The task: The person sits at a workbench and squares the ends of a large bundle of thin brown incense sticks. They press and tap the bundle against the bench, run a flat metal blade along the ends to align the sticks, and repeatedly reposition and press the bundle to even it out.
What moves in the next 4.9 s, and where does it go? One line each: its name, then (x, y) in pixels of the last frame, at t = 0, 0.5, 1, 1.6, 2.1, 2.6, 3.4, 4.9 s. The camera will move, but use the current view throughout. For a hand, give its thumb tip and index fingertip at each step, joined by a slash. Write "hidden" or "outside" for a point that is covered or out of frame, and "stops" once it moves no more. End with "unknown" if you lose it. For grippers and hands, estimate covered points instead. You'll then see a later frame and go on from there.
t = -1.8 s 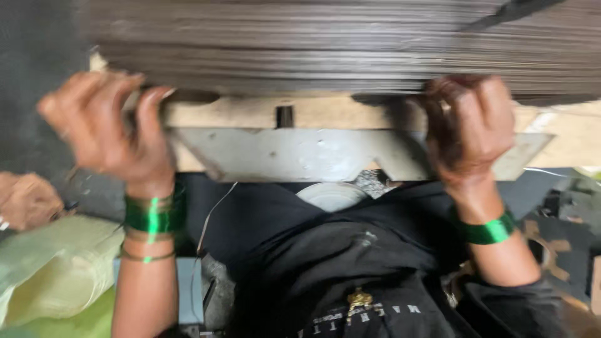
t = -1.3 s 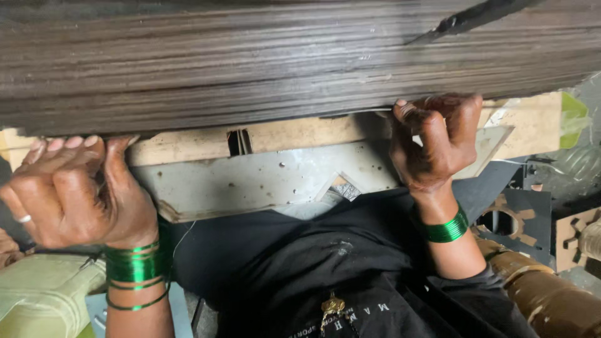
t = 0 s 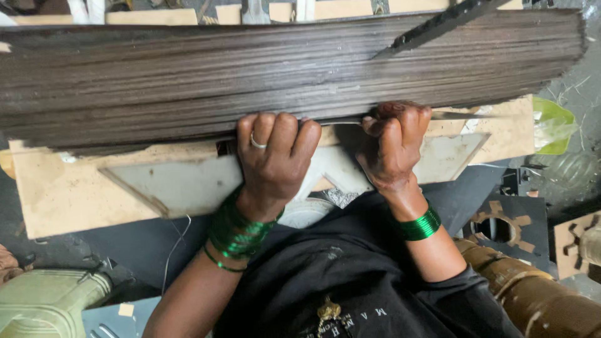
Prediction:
black-handled knife: (439, 25) (439, 25) (564, 147) (437, 149) (442, 152) (437, 157) (573, 212) (428, 17)
long thin metal strip: (277, 126) (271, 121) (272, 128) (279, 137) (280, 139) (279, 137) (274, 125) (276, 137)
left hand: (303, 126)/(304, 133) (298, 114)/(299, 117) (290, 118)/(297, 118) (291, 128)/(299, 125) (289, 131)/(302, 130) (289, 132)/(301, 136) (293, 118)/(297, 125) (133, 171)/(132, 184)
right hand: (369, 124)/(374, 126) (395, 98)/(434, 71) (526, 137)/(494, 134) (398, 139)/(409, 139) (411, 151)/(429, 142) (411, 150)/(420, 145) (490, 160)/(502, 158) (455, 123)/(448, 132)

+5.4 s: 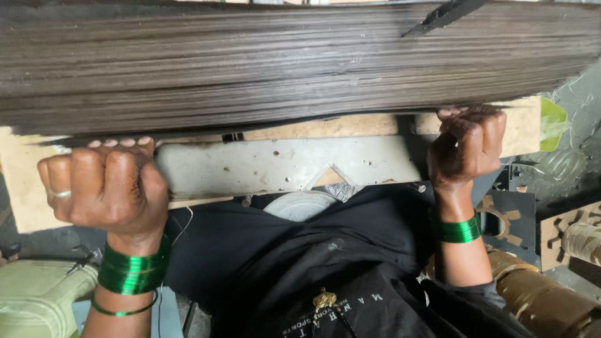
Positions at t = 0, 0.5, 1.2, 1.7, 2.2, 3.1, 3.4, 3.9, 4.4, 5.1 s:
long thin metal strip: (282, 124) (290, 119) (296, 109) (304, 97) (316, 89) (292, 107) (317, 108) (353, 121) (395, 144) (305, 141)
left hand: (137, 154)/(138, 169) (134, 142)/(132, 163) (153, 117)/(151, 135) (191, 114)/(169, 103) (176, 108)/(163, 94) (162, 137)/(157, 115) (223, 127)/(215, 123) (275, 124)/(278, 108) (346, 171)/(346, 168) (44, 117)/(28, 134)
right hand: (453, 113)/(447, 123) (449, 108)/(446, 121) (454, 102)/(450, 112) (440, 110)/(445, 100) (470, 82)/(462, 85) (459, 110)/(454, 107) (441, 113)/(436, 110) (451, 130)/(455, 110) (459, 138)/(452, 121) (429, 167)/(418, 153)

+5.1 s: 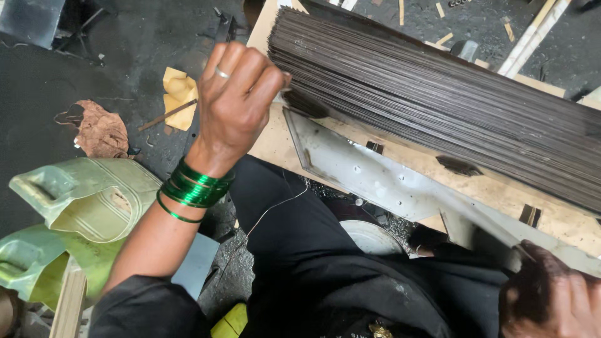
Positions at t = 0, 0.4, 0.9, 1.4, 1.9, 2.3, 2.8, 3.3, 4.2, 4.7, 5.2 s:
long thin metal strip: (437, 191) (441, 162) (437, 169) (431, 172) (430, 163) (423, 153) (436, 160) (436, 153) (448, 157) (441, 165) (444, 171)
left hand: (280, 84)/(268, 90) (269, 76)/(258, 80) (277, 92)/(271, 85) (277, 98)/(272, 90) (280, 101)/(274, 92) (291, 96)/(276, 82) (286, 114)/(275, 113) (464, 167)/(470, 161) (471, 155)/(473, 158) (466, 163)/(472, 160) (455, 167)/(459, 180)
right hand: (535, 280)/(530, 260) (546, 253)/(554, 241) (523, 275)/(533, 274) (511, 275)/(518, 281) (528, 274)/(521, 260) (561, 223)/(571, 218) (572, 209)/(599, 215) (575, 213)/(586, 223) outside outside outside

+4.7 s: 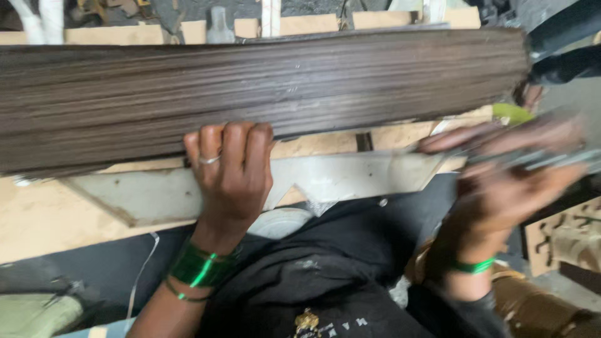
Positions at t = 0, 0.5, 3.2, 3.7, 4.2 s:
black-handled knife: (516, 158) (410, 154) (383, 14) stops
long thin metal strip: (244, 146) (253, 150) (377, 133) (372, 134) (324, 128)
left hand: (267, 131)/(264, 129) (262, 139)/(267, 151) unknown
right hand: (463, 139)/(461, 149) (393, 153)/(396, 148) (359, 147)/(362, 142) (365, 144)/(369, 144) (385, 129)/(393, 118)

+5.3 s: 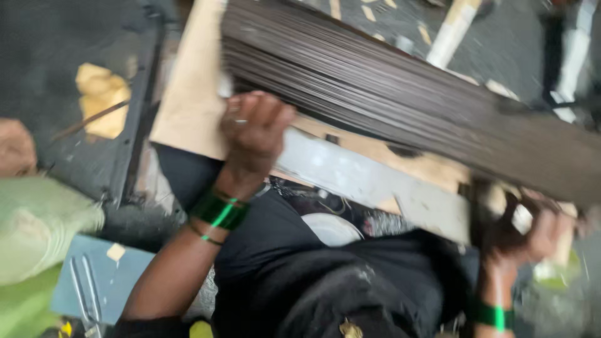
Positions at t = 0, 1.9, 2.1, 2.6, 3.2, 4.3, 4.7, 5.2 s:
long thin metal strip: (385, 143) hidden (414, 162) (403, 155) (365, 199) (384, 181) (388, 156) (402, 161)
left hand: (282, 116)/(281, 116) (424, 35)/(409, 39) (313, 110)/(294, 118) (276, 124)/(267, 134) (266, 182)/(290, 168) (255, 108)/(250, 103) (226, 74)/(233, 69) (216, 81)/(208, 67)
right hand: (513, 196)/(522, 194) (513, 208)/(527, 200) (530, 208)/(539, 201) (539, 206)/(544, 206) (447, 227)/(467, 201) (438, 242)/(443, 211) (427, 188)/(437, 184) (448, 200)/(457, 192)

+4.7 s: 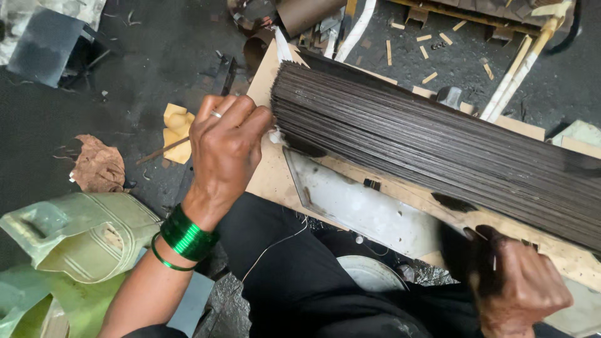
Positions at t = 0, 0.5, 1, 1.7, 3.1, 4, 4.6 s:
black-handled knife: (584, 165) (584, 165) (584, 165) (584, 165) (584, 165) outside (576, 307)
long thin metal strip: (423, 207) (444, 209) (431, 209) (432, 216) (457, 202) (453, 202) (447, 206)
left hand: (261, 123)/(266, 120) (250, 131)/(243, 120) (279, 130)/(275, 130) (276, 136)/(270, 135) (366, 182)/(370, 178) (454, 202)/(462, 197) (451, 206)/(459, 209)
right hand: (475, 243)/(489, 239) (502, 261)/(513, 253) (480, 262)/(498, 265) (466, 255)/(478, 257) (514, 226)/(538, 230) outside (577, 302)/(591, 301)

